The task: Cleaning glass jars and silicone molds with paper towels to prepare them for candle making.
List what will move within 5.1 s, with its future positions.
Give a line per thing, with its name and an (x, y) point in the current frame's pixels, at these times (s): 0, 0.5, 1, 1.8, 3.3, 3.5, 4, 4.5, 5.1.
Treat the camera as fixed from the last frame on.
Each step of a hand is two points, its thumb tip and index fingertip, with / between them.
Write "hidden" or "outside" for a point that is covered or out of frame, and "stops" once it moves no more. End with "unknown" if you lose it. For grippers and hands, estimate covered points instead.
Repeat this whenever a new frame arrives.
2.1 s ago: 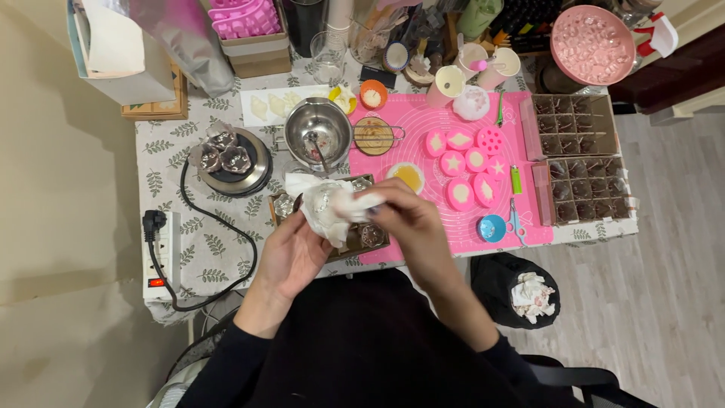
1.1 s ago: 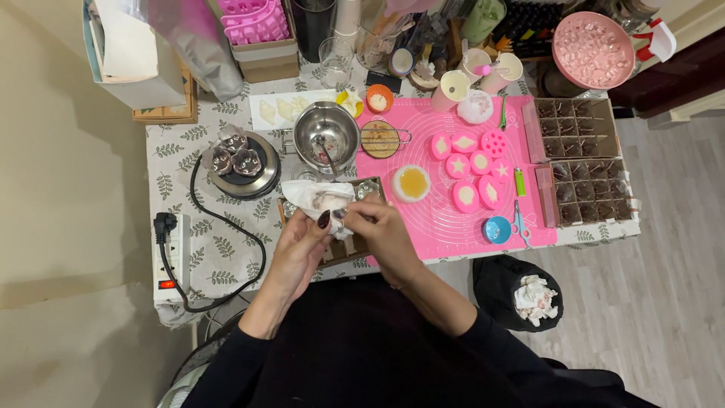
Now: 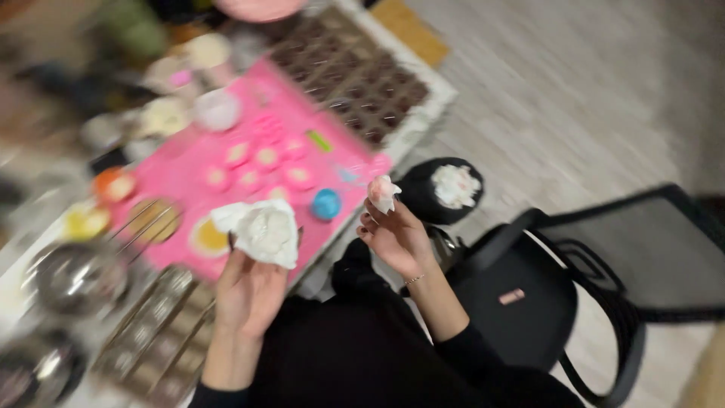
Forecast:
clear fluted glass jar: (268, 230) (341, 169) (275, 160) outside hidden hidden (261, 198) (231, 215) (203, 242)
pink-stained paper towel wad: (383, 193) (441, 191) hidden hidden hidden hidden hidden hidden hidden
white paper towel: (252, 229) (333, 161) (270, 154) outside hidden (175, 240) (234, 214) (194, 236) (200, 259)
large white paper towel: hidden hidden hidden hidden (103, 282) (209, 227) (281, 165) (245, 176) (216, 220)
left hand: (235, 244)/(252, 216) (323, 161)/(333, 146) (257, 165)/(266, 149) outside (154, 296)/(158, 264) (228, 245)/(218, 220) (277, 220)/(251, 197) (243, 239)/(222, 215) (232, 264)/(183, 240)
right hand: (394, 202)/(375, 200) (442, 207)/(436, 205) (397, 213)/(391, 209) outside (188, 249)/(134, 226) (279, 200)/(225, 219) (298, 198)/(289, 202) (257, 198)/(249, 207) (231, 240)/(214, 239)

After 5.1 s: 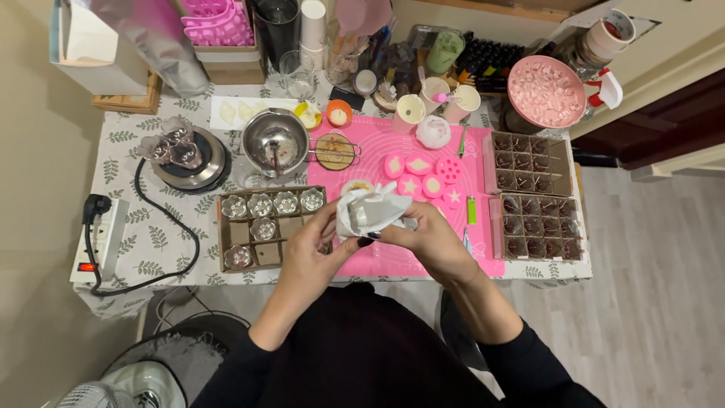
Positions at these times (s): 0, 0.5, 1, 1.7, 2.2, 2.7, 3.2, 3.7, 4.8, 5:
clear fluted glass jar: (358, 213) (348, 210) (328, 212) (339, 201) (338, 215) (343, 207) (345, 196) (335, 192) (335, 192) (323, 195)
white paper towel: (344, 220) (321, 204) (295, 208) (325, 195) (322, 213) (329, 199) (329, 186) (316, 173) (324, 183) (306, 184)
large white paper towel: (379, 210) (372, 213) (353, 226) (357, 214) (351, 218) (358, 216) (359, 207) (355, 196) (359, 199) (346, 204)
left hand: (358, 241)/(346, 200) (338, 232)/(345, 220) (277, 214)/(307, 197) (320, 209)/(317, 183) (314, 214)/(331, 201) (320, 204)/(337, 196) (323, 196)/(337, 190) (322, 191)/(321, 168) (323, 208)/(332, 187) (308, 206)/(312, 185)
right hand: (378, 229)/(364, 217) (359, 235)/(351, 221) (342, 241)/(332, 214) (351, 226)/(345, 206) (366, 227)/(352, 217) (370, 220)/(358, 211) (364, 214)/(349, 198) (347, 212)/(334, 198) (341, 214)/(337, 191) (334, 218)/(326, 202)

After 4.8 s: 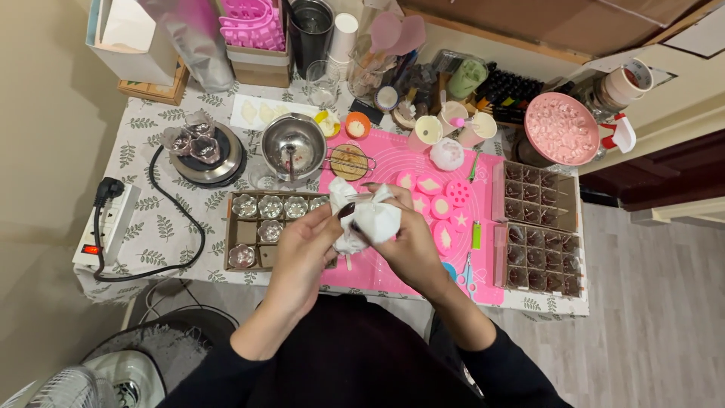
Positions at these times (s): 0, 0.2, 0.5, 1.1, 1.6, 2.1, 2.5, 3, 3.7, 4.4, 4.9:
clear fluted glass jar: (357, 212) (346, 213) (341, 215) (338, 226) (340, 219) (319, 215) (331, 225) (297, 227) stops
white paper towel: (342, 199) (325, 198) (321, 195) (319, 209) (320, 203) (302, 198) (221, 191) (151, 239) (184, 257) (222, 281) (140, 255)
large white paper towel: (376, 219) (363, 223) (356, 227) (354, 223) (362, 213) (333, 216) (344, 216) (291, 234) (406, 249) (396, 237) (299, 238)
left hand: (339, 224)/(350, 204) (326, 221)/(330, 200) (321, 220)/(326, 196) (315, 229)/(327, 214) (323, 234)/(325, 206) (302, 212)/(312, 197) (209, 194)/(219, 188) (139, 238)/(138, 241) (179, 258)/(183, 247) (216, 277)/(223, 266) (125, 224)/(148, 226)
right hand: (356, 232)/(355, 209) (350, 236)/(343, 219) (344, 235)/(340, 219) (346, 244)/(338, 230) (346, 239)/(342, 225) (329, 241)/(320, 221) (336, 230)/(329, 224) (302, 243)/(301, 235) (411, 256)/(405, 248) (402, 236)/(394, 227) (303, 239)/(297, 233)

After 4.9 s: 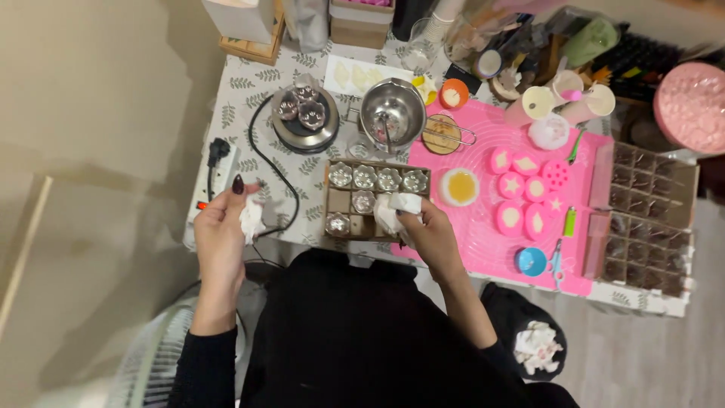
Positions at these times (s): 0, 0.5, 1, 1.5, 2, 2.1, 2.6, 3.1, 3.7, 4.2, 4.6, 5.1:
white paper towel: (252, 219) (247, 231) (230, 224) (215, 228) (211, 219) (213, 219) (241, 223) (286, 201) stops
large white paper towel: (395, 212) (357, 208) (257, 177) (240, 185) (240, 171) (242, 171) (269, 195) (299, 191) (304, 182) stops
fluted glass jar with pink residue: (312, 113) (312, 113) (312, 113) (303, 112) (345, 120) (369, 113) (399, 98) (406, 93) (399, 97) (394, 100) stops
left hand: (238, 187)/(257, 190) (271, 195)/(278, 180) (236, 178)/(244, 173) (217, 181)/(227, 182) (216, 170)/(227, 170) (220, 169)/(231, 171) (256, 190)/(258, 179) (303, 174)/(300, 158) stops
right hand: (401, 214)/(393, 207) (363, 214)/(360, 202) (315, 143)/(316, 135) (307, 130)/(309, 122) (364, 116)/(367, 114) (386, 111)/(384, 108) (417, 100)/(408, 103) (424, 98)/(420, 101) (416, 99)/(413, 105) (412, 103)/(408, 109) stops

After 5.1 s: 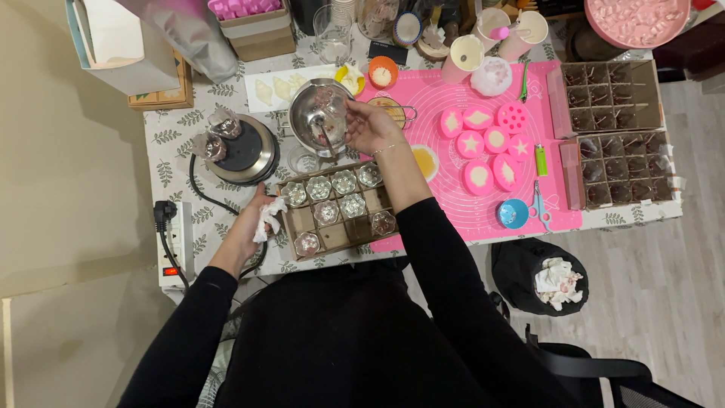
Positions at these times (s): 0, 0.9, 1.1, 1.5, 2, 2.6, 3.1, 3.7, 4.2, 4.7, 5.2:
white paper towel: (261, 231) (263, 241) (254, 251) (245, 260) (257, 252) (233, 244) (228, 231) (200, 271) (259, 248) (411, 225) (411, 219)
large white paper towel: (272, 212) (269, 221) (249, 230) (236, 239) (239, 220) (208, 201) (195, 181) (165, 224) (261, 201) (453, 204) (496, 199)
fluted glass jar with pink residue: (331, 104) (332, 104) (335, 102) (338, 104) (329, 116) (261, 191) (285, 199) (317, 195) (418, 207) (491, 204) (513, 195)
left hand: (270, 199)/(264, 184) (262, 205)/(273, 202) (245, 215)/(257, 218) (232, 224)/(246, 223) (246, 220)/(260, 218) (241, 195)/(261, 196) (216, 186)/(237, 190) (186, 229)/(203, 228) (251, 206)/(274, 206) (429, 198)/(426, 207) (414, 186)/(414, 190)
right hand: (351, 101)/(348, 105) (349, 99)/(348, 105) (352, 100)/(350, 107) (357, 102)/(357, 107) (343, 118)/(338, 109) (290, 210)/(268, 201) (300, 210)/(288, 201) (326, 201)/(322, 194) (422, 210)/(422, 204) (496, 205)/(499, 200) (516, 202)/(516, 194)

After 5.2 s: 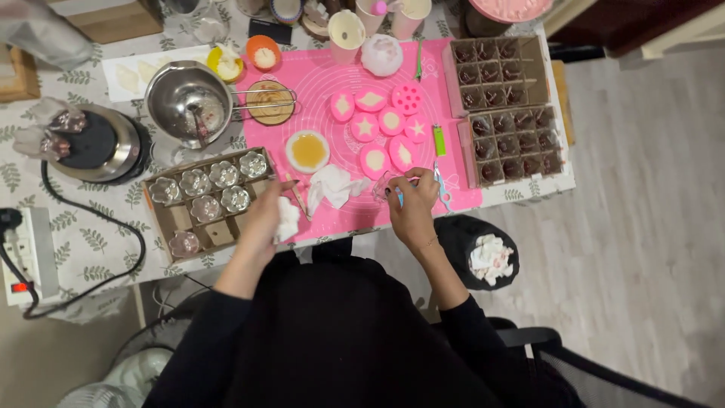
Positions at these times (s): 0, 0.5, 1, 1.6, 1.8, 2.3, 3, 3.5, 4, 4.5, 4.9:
white paper towel: (285, 219) (287, 219) (301, 218) (287, 221) (269, 225) (261, 227) (275, 243) (282, 240) (273, 239) (266, 245) (263, 242)
large white paper towel: (333, 187) (333, 187) (333, 187) (333, 187) (333, 187) (332, 188) (292, 213) (293, 206) (282, 203) (265, 214) (259, 227)
fluted glass jar with pink residue: (386, 188) (372, 181) (314, 199) (288, 204) (266, 204) (262, 205) (277, 217) (288, 217) (277, 214) (271, 218) (267, 219)
left hand: (281, 185)/(292, 188) (277, 216)/(280, 179) (285, 217)/(293, 182) (267, 211)/(288, 194) (246, 213)/(267, 194) (236, 218)/(252, 200) (263, 227)/(271, 202) (272, 228)/(276, 194) (260, 229)/(272, 195) (261, 238)/(266, 200) (248, 236)/(265, 201)
right hand: (391, 194)/(389, 186) (377, 185)/(376, 178) (331, 216)/(323, 205) (311, 231)/(303, 211) (345, 195)/(356, 159) (374, 182)/(366, 171) (299, 243)/(284, 230) (308, 227)/(297, 224) (300, 230)/(280, 215) (274, 228)/(269, 220) (271, 232)/(263, 211)

